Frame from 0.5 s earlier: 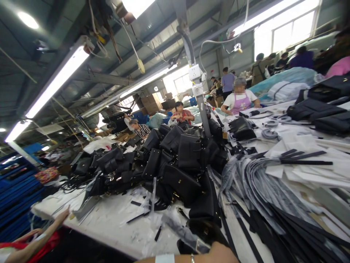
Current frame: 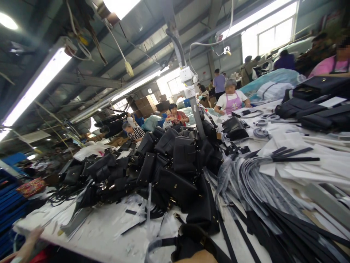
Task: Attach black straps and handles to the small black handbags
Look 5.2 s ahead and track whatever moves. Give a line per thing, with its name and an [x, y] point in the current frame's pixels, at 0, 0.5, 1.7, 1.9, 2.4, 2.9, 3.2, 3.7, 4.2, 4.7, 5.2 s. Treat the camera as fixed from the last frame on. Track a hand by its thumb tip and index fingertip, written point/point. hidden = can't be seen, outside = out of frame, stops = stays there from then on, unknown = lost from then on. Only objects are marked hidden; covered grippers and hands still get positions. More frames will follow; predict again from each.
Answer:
small black handbag: [206, 248] [207, 255] [204, 241] stops
black strap with gold buckle and plastic wrap: hidden hidden outside outside outside outside [232, 262] outside outside [221, 261] [207, 259]

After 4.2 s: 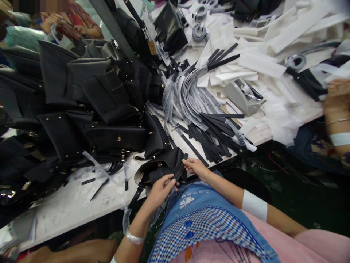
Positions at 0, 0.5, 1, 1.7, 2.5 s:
black strap with gold buckle and plastic wrap: [178, 172] [173, 175] [162, 183] [158, 181] [156, 178]
left hand: [176, 181]/[177, 177] [171, 189]/[171, 192] [149, 211]/[148, 214] [133, 221]/[135, 215] [147, 190]/[151, 186]
right hand: [183, 160]/[186, 166] [186, 150]/[189, 155] [186, 149]/[189, 153] [186, 148]/[191, 151] [162, 181]/[155, 175]

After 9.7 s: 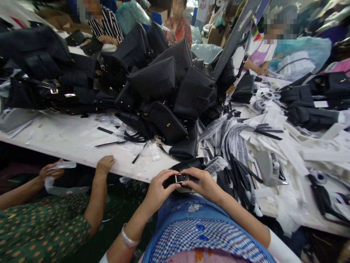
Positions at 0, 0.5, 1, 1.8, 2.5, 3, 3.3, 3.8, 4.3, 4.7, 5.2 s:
right hand: [184, 183]/[180, 174] [182, 187]/[179, 178] [185, 182]/[178, 177] [179, 182]/[174, 175] [187, 168]/[184, 167] [187, 165]/[182, 166] [190, 168]/[184, 162] [196, 159]/[190, 160] [199, 163]/[193, 163] [204, 168]/[200, 167] [201, 172]/[196, 170]

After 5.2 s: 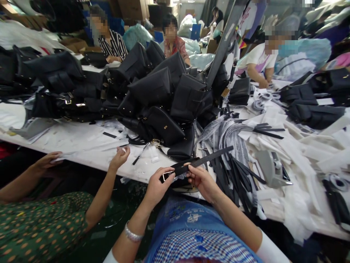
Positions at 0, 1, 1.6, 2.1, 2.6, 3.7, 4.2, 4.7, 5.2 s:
black strap with gold buckle and plastic wrap: [178, 171] [177, 172] [178, 173] [177, 172] [179, 173] [174, 171] [176, 169] [176, 170] [166, 176]
right hand: [190, 166]/[187, 165] [182, 171]/[178, 171] [178, 173]/[175, 174] [184, 166]/[182, 168] [177, 176]/[174, 173] [193, 170]/[190, 170] [194, 164]/[197, 170] [189, 165]/[193, 171] [170, 181]/[165, 171]

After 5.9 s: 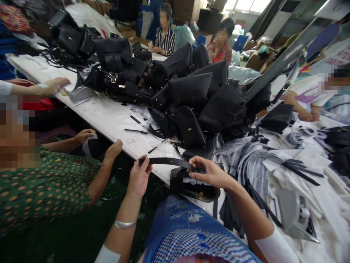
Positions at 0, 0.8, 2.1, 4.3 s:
black strap with gold buckle and plastic wrap: [176, 163] [187, 170] [186, 173] [173, 174]
left hand: [149, 160]/[147, 156] [182, 175]/[183, 170] [185, 176]/[185, 170] unknown
right hand: [192, 174]/[190, 167] [196, 169]/[197, 173] [191, 171]/[197, 176] [189, 173]/[186, 170]

